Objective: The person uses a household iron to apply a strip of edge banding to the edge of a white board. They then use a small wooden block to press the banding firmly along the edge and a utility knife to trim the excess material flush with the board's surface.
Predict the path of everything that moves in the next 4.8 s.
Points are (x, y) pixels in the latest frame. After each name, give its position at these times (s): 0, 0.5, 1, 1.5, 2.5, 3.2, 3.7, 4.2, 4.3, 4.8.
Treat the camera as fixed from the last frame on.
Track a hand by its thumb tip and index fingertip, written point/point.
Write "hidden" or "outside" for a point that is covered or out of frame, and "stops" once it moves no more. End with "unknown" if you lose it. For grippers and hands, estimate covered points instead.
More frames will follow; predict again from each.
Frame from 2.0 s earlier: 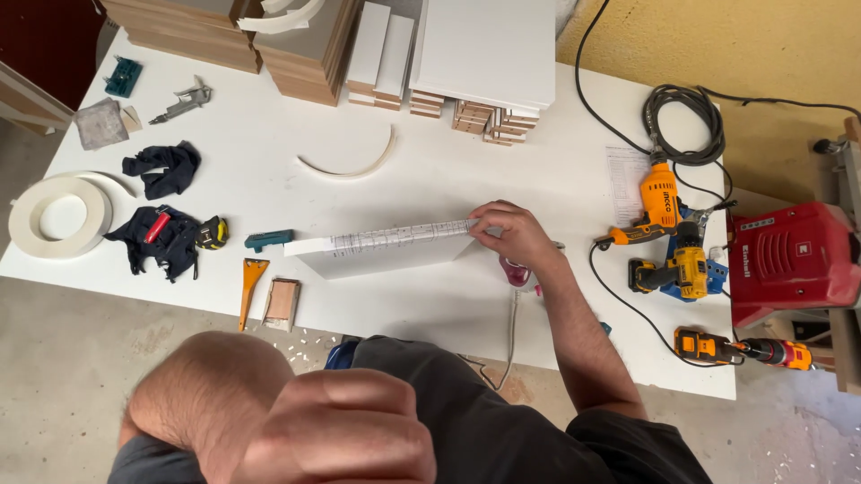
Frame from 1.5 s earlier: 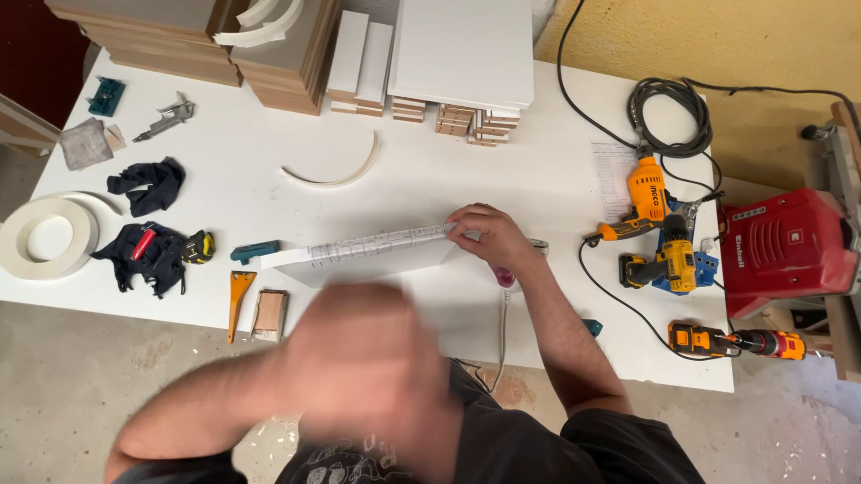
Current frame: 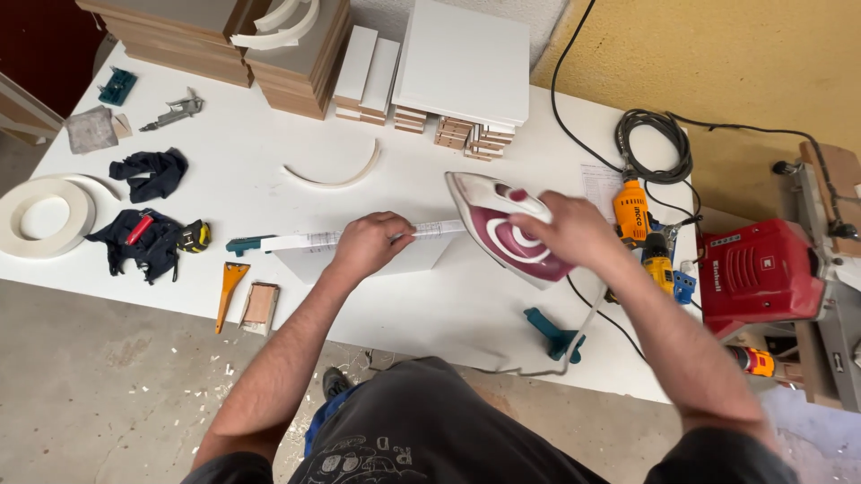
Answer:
white square board: (383, 251) (360, 256) (352, 255) (333, 262) (360, 258) (362, 261) (348, 264) (331, 274) (325, 276) (321, 280)
printed paper strip: (383, 235) (365, 235) (370, 239) (342, 244) stops
purple and white iron: (509, 231) (477, 221) (430, 224) (344, 235) (453, 231) (422, 234) (351, 238) (278, 245) (265, 245) (247, 248)
left hand: (407, 240)/(409, 237) (406, 239)/(405, 238) (329, 251)/(334, 246) (306, 265)/(287, 232) (327, 266)/(315, 249) (325, 264)/(311, 243) (297, 254)/(285, 251) (306, 265)/(293, 251) stops
right hand: (511, 219)/(540, 216) (468, 209)/(501, 202) (426, 213)/(457, 201) (342, 226)/(380, 209) (451, 220)/(481, 206) (417, 223)/(448, 207) (352, 225)/(390, 208) (284, 233)/(326, 216) (270, 235)/(314, 215) (250, 235)/(295, 215)

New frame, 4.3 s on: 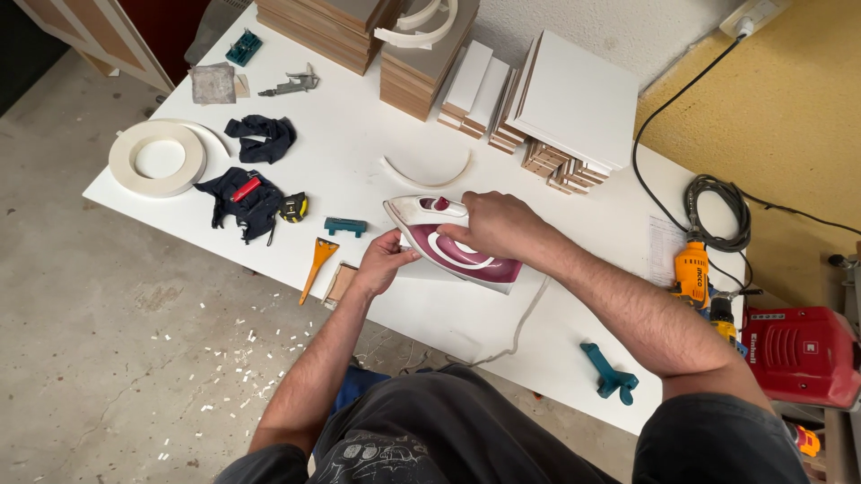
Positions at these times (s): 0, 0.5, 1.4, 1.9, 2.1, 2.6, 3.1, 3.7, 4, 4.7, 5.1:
white square board: (444, 273) (435, 275) (435, 275) (443, 268) (441, 267) (433, 277) (438, 274) (445, 264) (460, 263) (466, 265) (470, 264)
printed paper strip: (474, 248) (474, 248) (474, 248) (474, 248) (474, 248) hidden hidden (450, 247) (490, 247) (473, 249) (504, 251)
purple and white iron: (452, 239) (437, 239) (431, 235) (478, 238) (492, 239) (426, 232) (465, 236) (553, 250) (610, 255) (597, 255) (679, 274)
left hand: (426, 255)/(419, 239) (424, 255)/(420, 238) (423, 254)/(419, 237) (419, 254)/(414, 243) (420, 256)/(414, 245) (422, 252)/(418, 235) (420, 256)/(413, 239) (415, 253)/(414, 238) (455, 253)/(456, 240) stops
right hand: (442, 229)/(471, 218) (427, 225)/(456, 214) (420, 225)/(452, 211) (467, 231)/(496, 217) (481, 232)/(509, 221) (414, 227)/(443, 213) (451, 228)/(479, 218) (519, 236)/(542, 226) (576, 239)/(594, 230) (556, 242)/(573, 229) (645, 256)/(657, 249)

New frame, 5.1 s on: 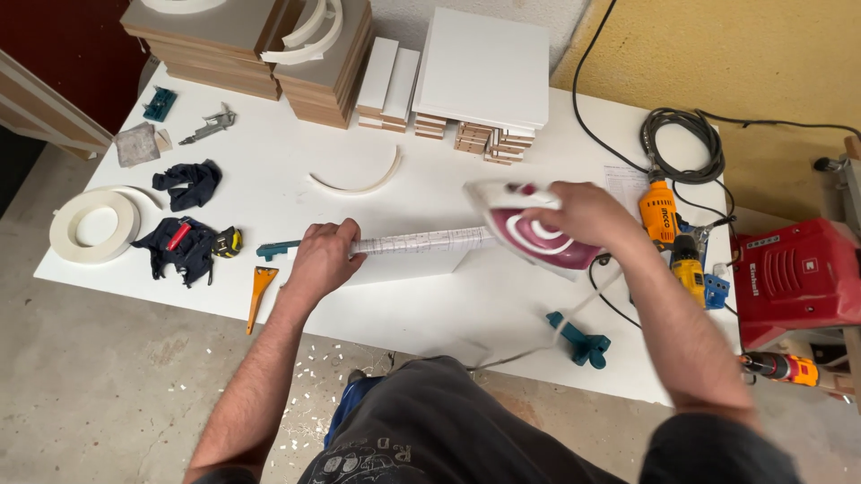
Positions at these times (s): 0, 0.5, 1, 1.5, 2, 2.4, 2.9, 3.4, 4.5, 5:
printed paper strip: (420, 241) (427, 239) (388, 185) stops
purple and white iron: (533, 229) (531, 242) (527, 253) (521, 269) stops
small wooden block: (283, 305) (283, 305) (283, 305) (291, 301) (291, 292) (405, 319) (482, 226) (413, 233) (378, 252) (510, 243)
left hand: (357, 260)/(351, 244) (364, 251)/(366, 234) (341, 257)/(304, 196) (277, 317)/(279, 300) (304, 306)/(277, 295) (366, 322)/(366, 331) (340, 281)/(319, 242) (345, 268)/(327, 260) stops
right hand: (527, 215)/(551, 205) (523, 261)/(533, 259) (516, 275)/(528, 270) (515, 302)/(531, 306) (399, 338)/(402, 336) (407, 319)/(394, 307) (476, 247)/(475, 216) (411, 255)/(410, 228) (375, 268)/(381, 234) (503, 256)/(514, 228)

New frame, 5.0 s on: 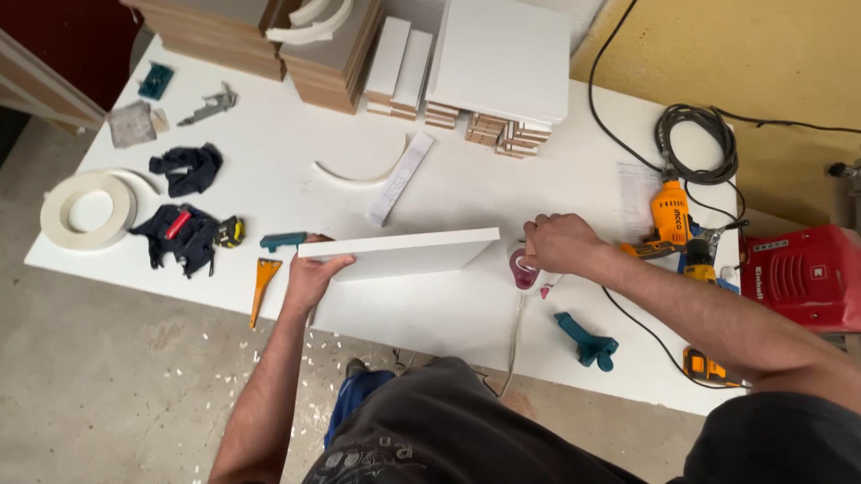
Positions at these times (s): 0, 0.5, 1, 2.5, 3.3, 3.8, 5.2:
white square board: (398, 253) (400, 256) (398, 266) (398, 259) (387, 254) (390, 252) (420, 250)
small wooden block: (530, 246) (468, 240) (344, 248) (489, 241) (580, 291) stops
teal end cutter with knob: (587, 342) (587, 342) (587, 342) (587, 342) (587, 342) (584, 341) (338, 290)
left hand: (355, 263)/(337, 253) (358, 264)/(339, 254) (361, 258)/(347, 250) (358, 266)/(340, 256) (346, 277)/(331, 254) (337, 271)/(318, 247) (329, 262)/(321, 247)
right hand: (521, 259)/(534, 231) (468, 259)/(464, 224) (343, 264)/(341, 228) (490, 255)/(491, 225) (575, 297)/(575, 293) (575, 347)/(585, 330) (348, 305)/(338, 281)

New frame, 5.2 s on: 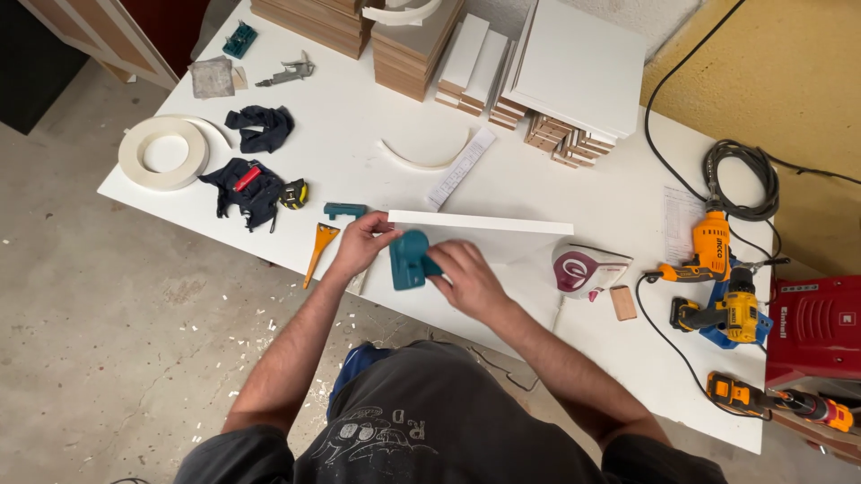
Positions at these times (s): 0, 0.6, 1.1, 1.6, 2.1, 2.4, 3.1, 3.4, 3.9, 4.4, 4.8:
white square board: (478, 238) (483, 241) (488, 236) (493, 234) (493, 234) (495, 233) (472, 238) (468, 235) (483, 234) (482, 233) (472, 237)
teal end cutter with knob: (413, 261) (401, 225) (402, 214) (396, 216) (390, 211) (359, 249) (242, 265) (387, 140) (523, 177) (528, 191) (534, 210)
left hand: (402, 234)/(397, 220) (401, 235)/(397, 228) (401, 235)/(397, 229) (392, 191)/(387, 211) (402, 209)/(388, 217) (353, 260)/(337, 226) (220, 244)/(240, 239) (405, 120)/(408, 113) (555, 187)/(546, 179) (557, 206)/(545, 195) (559, 227)/(549, 207)
right hand: (427, 275)/(424, 250) (414, 239)/(414, 217) (410, 237)/(424, 211) (409, 238)/(417, 214) (407, 240)/(415, 211) (421, 266)/(418, 212) (553, 243)/(553, 227) (538, 241)/(545, 223) (530, 237)/(540, 221) (530, 233)/(540, 226) (524, 236)/(539, 232)

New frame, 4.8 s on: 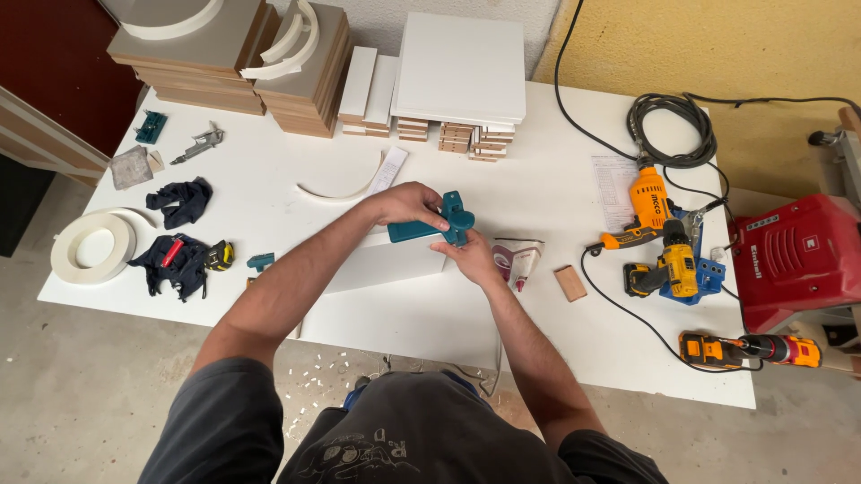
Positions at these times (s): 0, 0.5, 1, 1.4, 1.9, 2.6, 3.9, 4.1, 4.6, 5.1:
white square board: (381, 262) (353, 267) (352, 262) (353, 268) (357, 262) (393, 300) (401, 317) (398, 311) (398, 309) (388, 307)
teal end cutter with knob: (439, 221) (459, 230) (458, 224) (463, 225) (581, 359) (573, 337) stops
small teal edge trimmer: (261, 261) (261, 261) (261, 261) (261, 261) (261, 261) (261, 261) (269, 262) (280, 259) (313, 311) (306, 386)
left hand: (452, 234)/(448, 214) (442, 247)/(437, 221) (443, 237)/(436, 214) (451, 251)/(437, 196) (437, 245)/(458, 229) (338, 332)/(352, 312) (272, 283)/(271, 262) (274, 274)/(274, 253) (304, 328)/(316, 304) (381, 342)/(400, 329)
right hand: (431, 248)/(447, 241) (438, 253)/(454, 249) (460, 244)/(460, 229) (469, 236)/(468, 217) (560, 379)/(607, 376) (458, 365)/(447, 355) (409, 358)/(414, 360) (406, 356)/(410, 361) (344, 360)/(356, 358) (321, 388)/(344, 389)

